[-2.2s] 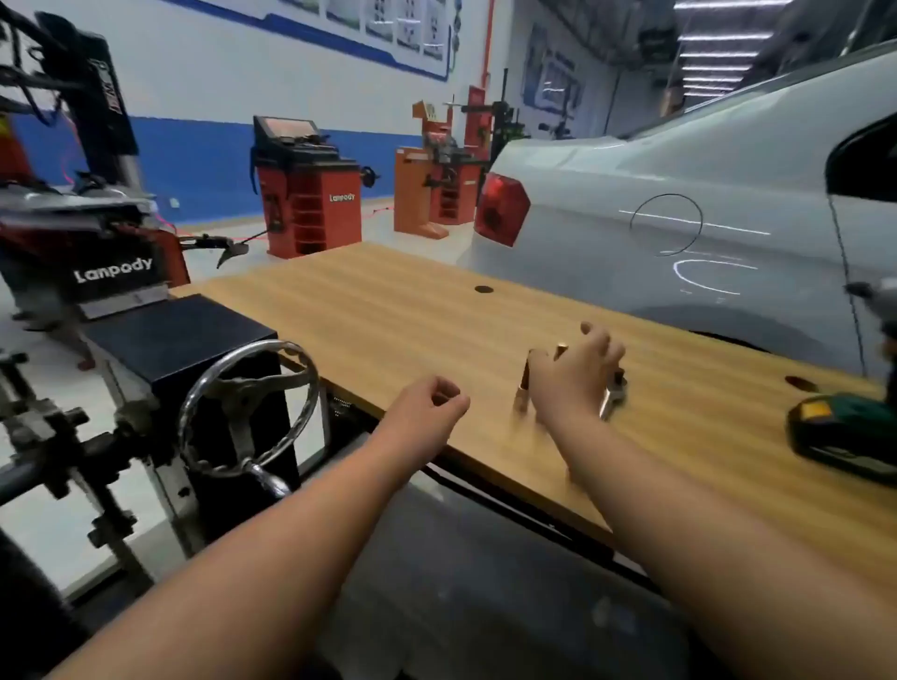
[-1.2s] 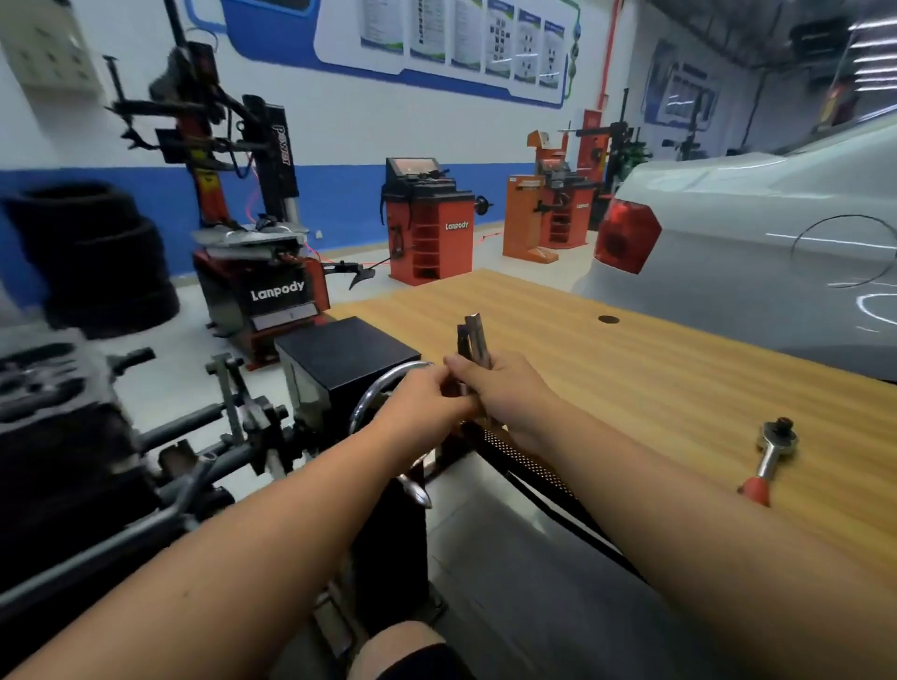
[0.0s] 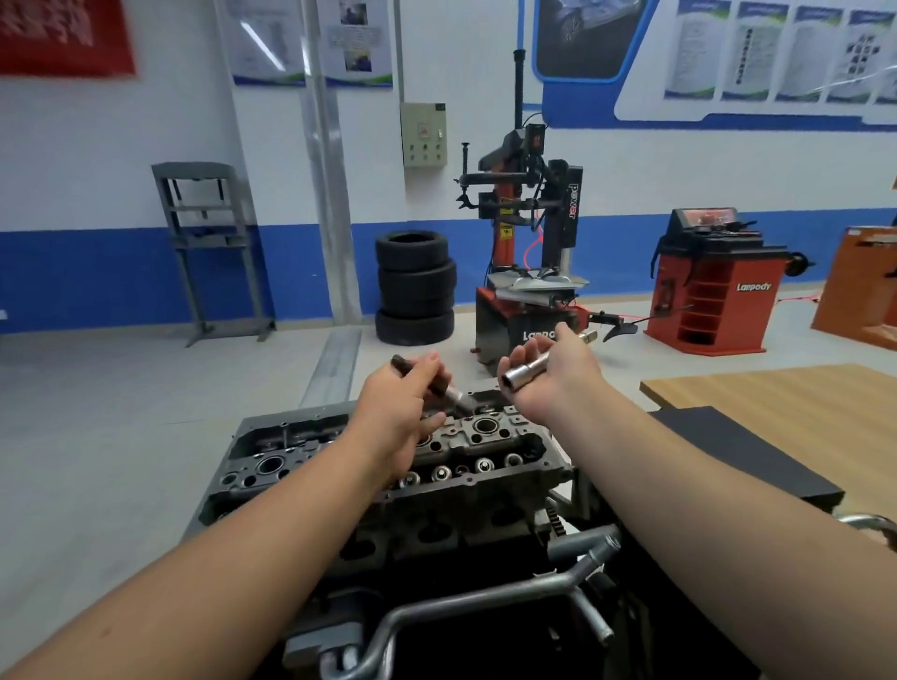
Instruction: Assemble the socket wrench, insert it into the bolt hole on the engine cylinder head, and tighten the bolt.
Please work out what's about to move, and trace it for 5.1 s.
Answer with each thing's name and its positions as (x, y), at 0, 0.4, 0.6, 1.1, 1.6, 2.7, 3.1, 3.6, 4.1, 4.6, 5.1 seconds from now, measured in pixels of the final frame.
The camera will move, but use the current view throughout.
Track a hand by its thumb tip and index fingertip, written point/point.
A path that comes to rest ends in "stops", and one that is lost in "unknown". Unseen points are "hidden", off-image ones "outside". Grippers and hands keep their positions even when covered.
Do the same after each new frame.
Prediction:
chrome socket extension bar: (544, 363) (555, 378) (531, 403) (486, 413) (479, 413) (546, 278) (502, 295) (521, 295) (552, 332) (547, 324) (539, 320)
chrome socket with black bit: (433, 384) (441, 385) (435, 378) (430, 393) (439, 399) (519, 367) (506, 372) (514, 372) (542, 421) (538, 414) (534, 412)
left hand: (434, 356)/(440, 368) (404, 345)/(428, 349) (386, 342)/(416, 345) (362, 338)/(399, 368) (393, 358)/(404, 389) (479, 431)/(464, 414) (482, 433)/(460, 405) (482, 433)/(461, 405) (485, 436)/(460, 409) stops
right hand: (552, 324)/(528, 336) (557, 341)/(531, 358) (514, 379)/(496, 350) (476, 412)/(443, 389) (465, 415)/(457, 393) (561, 212)/(536, 279) (501, 236)/(499, 294) (524, 237)/(516, 294) (549, 267)/(545, 336) (548, 259)/(540, 329) (532, 262)/(536, 330)

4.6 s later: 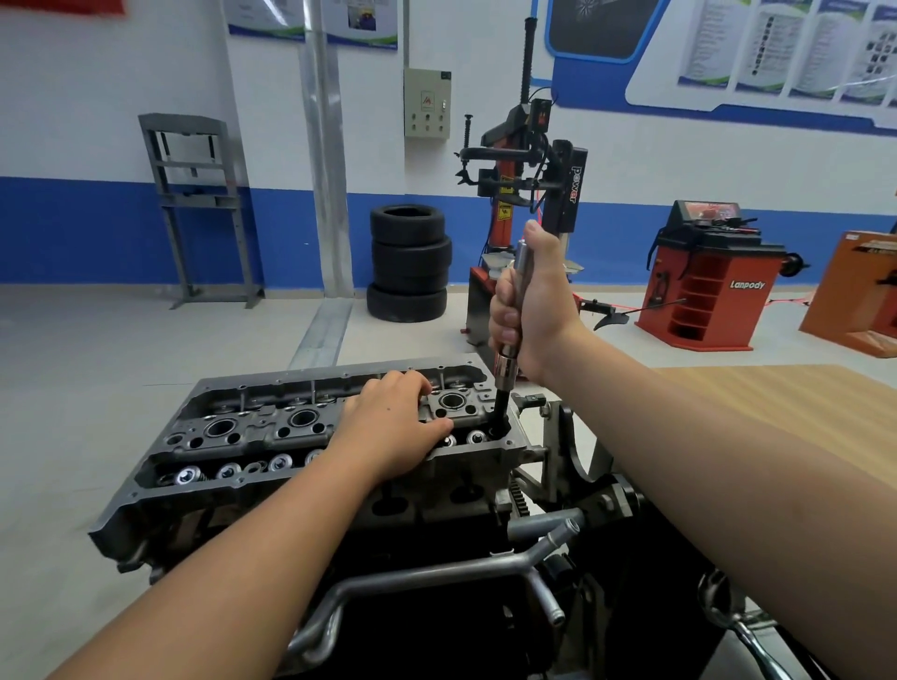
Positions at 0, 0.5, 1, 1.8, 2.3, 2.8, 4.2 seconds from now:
chrome socket extension bar: (517, 296) (510, 291) (524, 290) (494, 328) (499, 327) (495, 317) (505, 295)
chrome socket with black bit: (503, 391) (500, 389) (503, 388) (494, 368) hidden hidden hidden
left hand: (450, 413)/(428, 384) (454, 413)/(429, 387) (455, 411)/(431, 388) (526, 379)/(519, 374) (519, 361)/(518, 369) (501, 360)/(507, 368) (501, 360)/(524, 354)
right hand: (525, 226)/(510, 301) (508, 229)/(506, 302) (522, 233)/(518, 302) (485, 230)/(490, 270) (471, 253)/(490, 271) (461, 255)/(495, 279) (493, 298)/(486, 307)

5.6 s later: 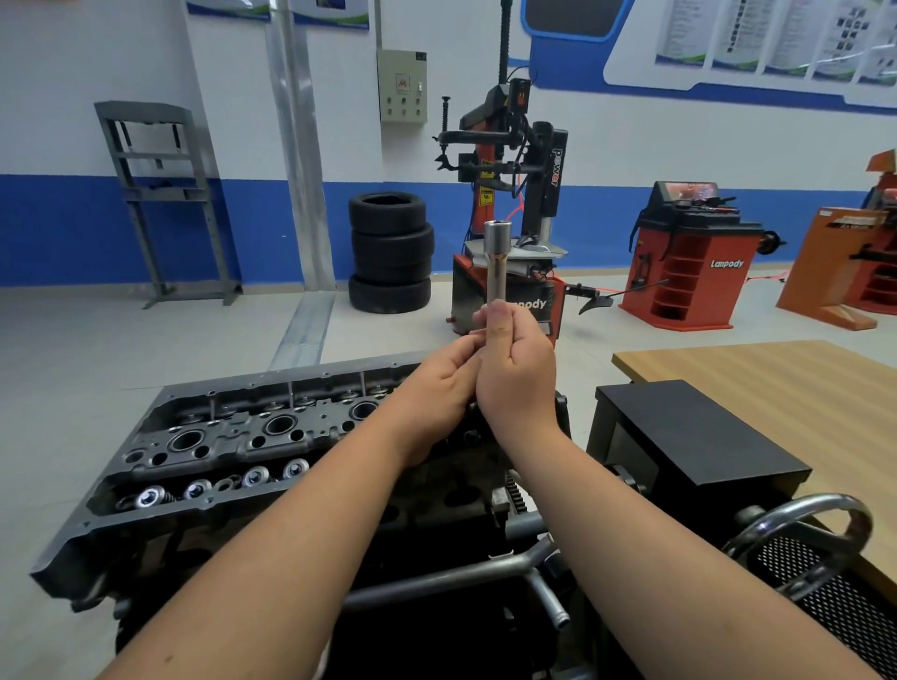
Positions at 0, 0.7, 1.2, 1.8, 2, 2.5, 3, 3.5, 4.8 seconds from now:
right hand: (499, 301)/(475, 316) (477, 306)/(492, 323) (471, 310)/(488, 323) (477, 310)/(487, 330) (495, 310)/(484, 331) (496, 313)/(486, 328) (497, 311)/(486, 326) (489, 312)/(483, 324) (487, 314)/(480, 331)

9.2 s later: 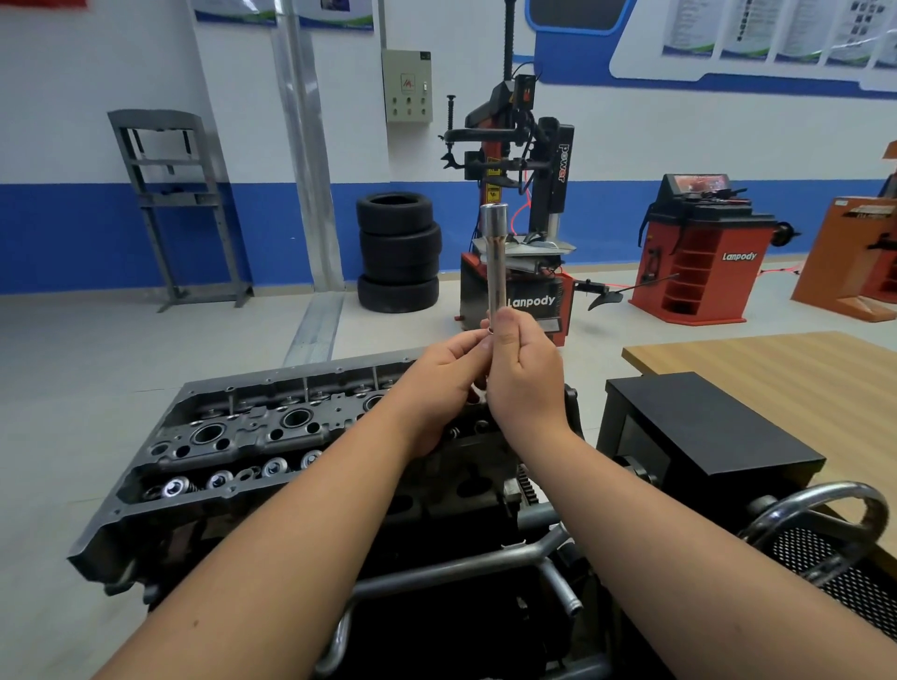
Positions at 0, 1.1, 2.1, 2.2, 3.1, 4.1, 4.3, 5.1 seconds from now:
right hand: (503, 308)/(481, 325) (486, 307)/(494, 316) (495, 306)/(488, 319) (503, 306)/(485, 322) (502, 305)/(488, 325) (502, 308)/(486, 324) (505, 305)/(496, 314) (506, 308)/(484, 332)

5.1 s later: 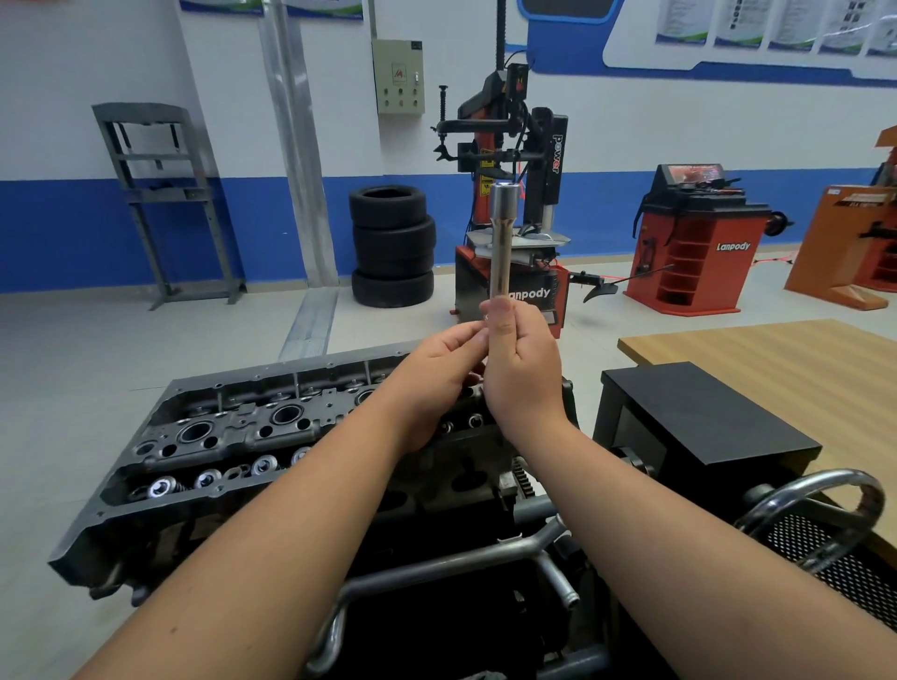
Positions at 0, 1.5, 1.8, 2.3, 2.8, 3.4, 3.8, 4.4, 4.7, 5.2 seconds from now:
right hand: (500, 297)/(477, 323) (495, 294)/(474, 316) (491, 296)/(474, 315) (499, 294)/(477, 320) (496, 295)/(473, 307) (484, 292)/(463, 307) (493, 295)/(469, 312) (500, 294)/(473, 319) (486, 296)/(480, 312) (487, 295)/(482, 311)

